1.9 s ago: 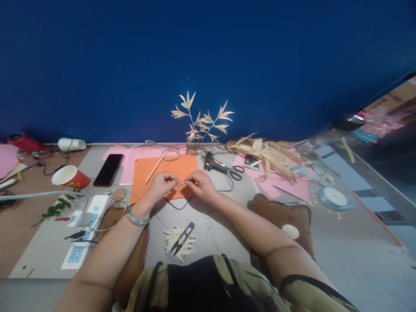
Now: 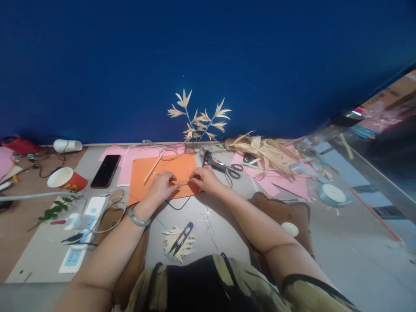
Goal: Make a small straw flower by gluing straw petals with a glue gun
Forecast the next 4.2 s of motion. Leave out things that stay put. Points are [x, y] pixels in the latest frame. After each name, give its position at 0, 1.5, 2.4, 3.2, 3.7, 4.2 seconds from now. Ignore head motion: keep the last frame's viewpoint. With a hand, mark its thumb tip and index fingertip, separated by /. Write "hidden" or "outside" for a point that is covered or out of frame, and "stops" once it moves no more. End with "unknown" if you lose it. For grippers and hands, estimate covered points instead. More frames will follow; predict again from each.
thin wire stem with straw strip: [182, 183] [179, 173] [180, 184] stops
left hand: [179, 184]/[176, 181] [172, 170]/[170, 172] [182, 180]/[180, 183] stops
right hand: [192, 179]/[191, 180] [188, 173]/[192, 179] [181, 183]/[184, 185] [181, 188]/[183, 188] [182, 183]/[184, 186] [181, 184]/[183, 188]

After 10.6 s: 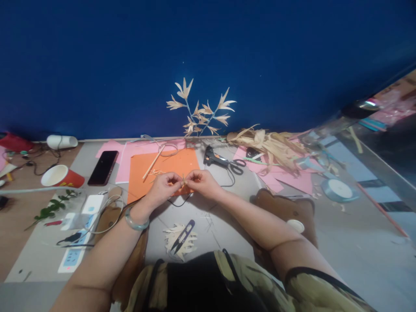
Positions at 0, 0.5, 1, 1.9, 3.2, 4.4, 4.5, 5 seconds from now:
thin wire stem with straw strip: [183, 182] [184, 185] [184, 185] [170, 173] [185, 178] [180, 176] stops
left hand: [183, 182]/[182, 184] [186, 184]/[183, 185] [186, 185]/[183, 186] [170, 173]/[166, 173] [186, 182]/[183, 182] [180, 177]/[179, 176] [179, 176]/[178, 174] [182, 178]/[175, 172]
right hand: [184, 182]/[186, 183] [183, 183]/[185, 184] [184, 184]/[186, 185] [196, 166]/[198, 168] [193, 167]/[195, 167] [213, 170]/[212, 175] [246, 168]/[244, 172] [189, 177]/[190, 153]

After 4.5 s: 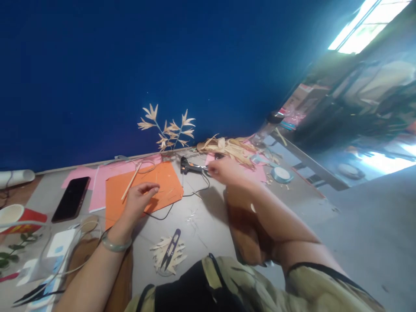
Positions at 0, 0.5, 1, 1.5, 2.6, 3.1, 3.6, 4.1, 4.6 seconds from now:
right hand: [213, 170]/[213, 173] [167, 186]/[165, 165] [157, 180]/[161, 181] [158, 176]/[163, 178] [156, 184]/[160, 185] stops

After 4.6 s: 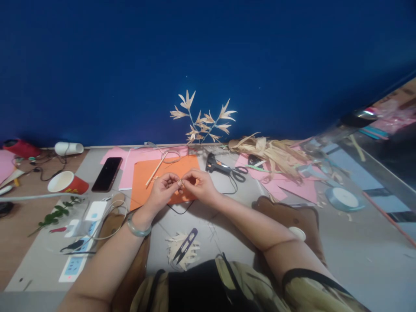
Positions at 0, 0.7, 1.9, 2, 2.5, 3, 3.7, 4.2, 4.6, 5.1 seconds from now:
left hand: [184, 181]/[179, 183] [182, 181]/[181, 182] [180, 179]/[178, 183] [180, 180]/[178, 180] [182, 185]/[182, 185] [180, 183]/[181, 183] [176, 178]/[175, 181] stops
right hand: [183, 180]/[183, 183] [184, 181]/[181, 182] [186, 180]/[187, 182] [184, 181]/[186, 182] [183, 183]/[185, 185] [184, 184]/[188, 184] [188, 179]/[190, 172] [181, 182]/[181, 184] [183, 181]/[184, 184] [185, 179]/[186, 182]

